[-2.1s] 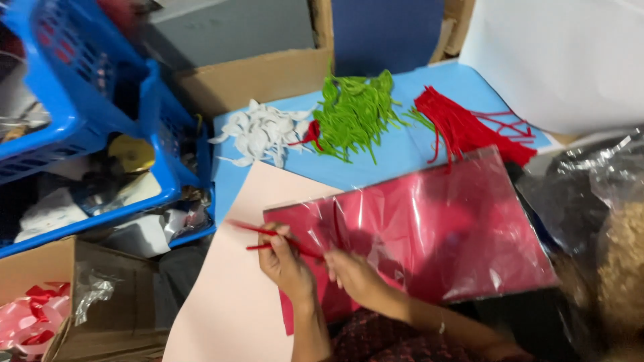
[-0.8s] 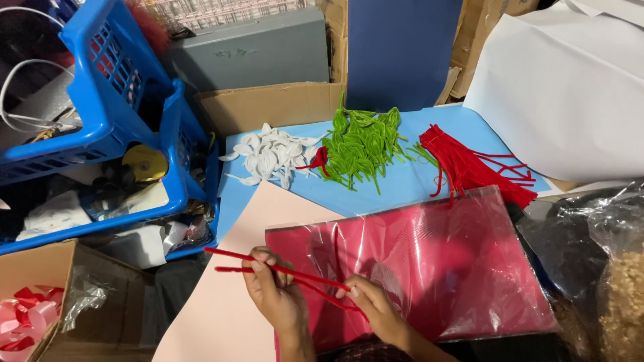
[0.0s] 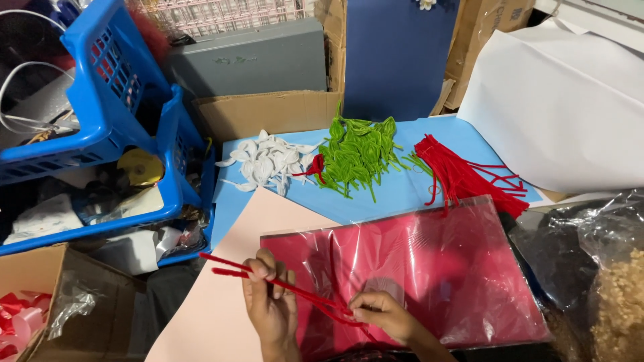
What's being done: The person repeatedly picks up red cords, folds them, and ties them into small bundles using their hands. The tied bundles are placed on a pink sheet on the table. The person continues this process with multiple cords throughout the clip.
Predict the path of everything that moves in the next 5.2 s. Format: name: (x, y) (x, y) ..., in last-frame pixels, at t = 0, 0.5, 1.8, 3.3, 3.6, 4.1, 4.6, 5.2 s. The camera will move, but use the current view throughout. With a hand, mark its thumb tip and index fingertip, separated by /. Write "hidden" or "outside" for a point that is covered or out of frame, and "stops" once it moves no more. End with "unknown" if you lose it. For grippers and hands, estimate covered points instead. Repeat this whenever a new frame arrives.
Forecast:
red pipe cleaner: (280, 284) (278, 286) (319, 208) (361, 198) (353, 198) (340, 214) (342, 220) (343, 242)
red pipe cleaner: (297, 293) (298, 294) (311, 215) (346, 219) (347, 250) (332, 241) (332, 246) (336, 252)
left hand: (257, 268)/(267, 278) (248, 268)/(253, 283) (288, 167)/(294, 163) (364, 198)/(365, 179) (361, 191)/(367, 193) (330, 199)/(340, 194) (328, 212)/(337, 212) (328, 226)/(331, 240)
right hand: (354, 315)/(350, 311) (359, 306)/(358, 302) (370, 311)/(374, 299) (364, 183)/(367, 179) (358, 184)/(363, 171) (359, 239)/(361, 237) (361, 242)/(365, 237) (376, 256)/(381, 254)

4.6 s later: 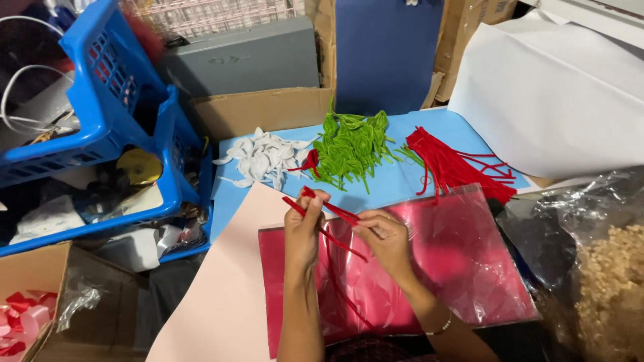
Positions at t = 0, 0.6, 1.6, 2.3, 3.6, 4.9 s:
red pipe cleaner: (333, 208) (334, 227) (343, 227) (345, 230) (350, 217) (345, 216)
red pipe cleaner: (324, 232) (329, 235) (339, 237) (335, 239) (346, 234) (348, 243)
left hand: (319, 200)/(328, 200) (319, 212)/(322, 226) (332, 212)/(340, 213) (335, 214)/(339, 207) (348, 205)/(350, 200) (349, 219)/(356, 218)
right hand: (353, 229)/(356, 224) (366, 240)/(371, 237) (363, 253)/(369, 231) (368, 263)/(378, 247) (361, 233)/(361, 231) (349, 228)/(350, 221)

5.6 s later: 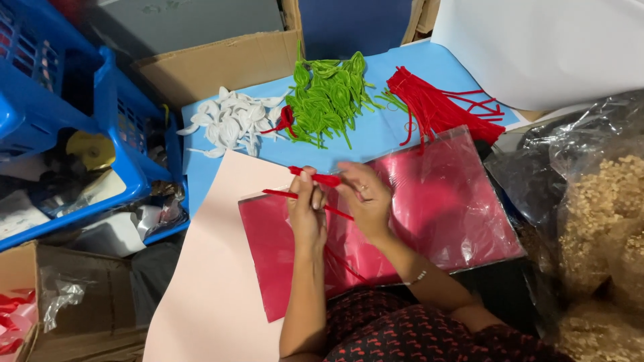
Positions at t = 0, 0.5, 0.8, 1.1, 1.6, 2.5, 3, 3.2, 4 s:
red pipe cleaner: (318, 178) (294, 180) (324, 187) (324, 185) (325, 190) (347, 192) (337, 183) (338, 188) (314, 213)
red pipe cleaner: (322, 205) (322, 209) (342, 253) stops
left hand: (305, 172)/(316, 170) (278, 179)/(287, 178) (322, 181)/(331, 180) (317, 182)/(323, 179) (313, 187)/(314, 185) (339, 208)/(353, 204) (344, 207)/(356, 198) (336, 211)/(352, 204) (316, 218)/(322, 208)
right hand: (333, 186)/(343, 162) (335, 206)/(334, 191) (330, 195)/(330, 179) (334, 190)/(334, 185) (339, 190)/(337, 187) (344, 195)/(342, 191) (334, 189)/(331, 172) (333, 196)/(328, 181) (332, 199)/(328, 189)

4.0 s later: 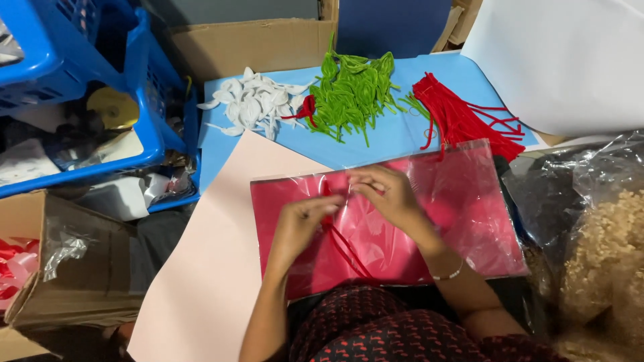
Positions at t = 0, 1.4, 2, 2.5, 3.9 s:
red pipe cleaner: (334, 203) (309, 179) (338, 180) (344, 182) (343, 205)
red pipe cleaner: (344, 241) (347, 232) (344, 199) (350, 200) (350, 221)
left hand: (335, 208)/(342, 200) (308, 172)/(317, 170) (342, 185)/(355, 183) (348, 189)/(358, 188) (341, 212)/(353, 216)
right hand: (351, 193)/(349, 182) (358, 251)/(344, 244) (352, 215)/(354, 232) (355, 211)/(356, 228) (358, 231)/(347, 231)

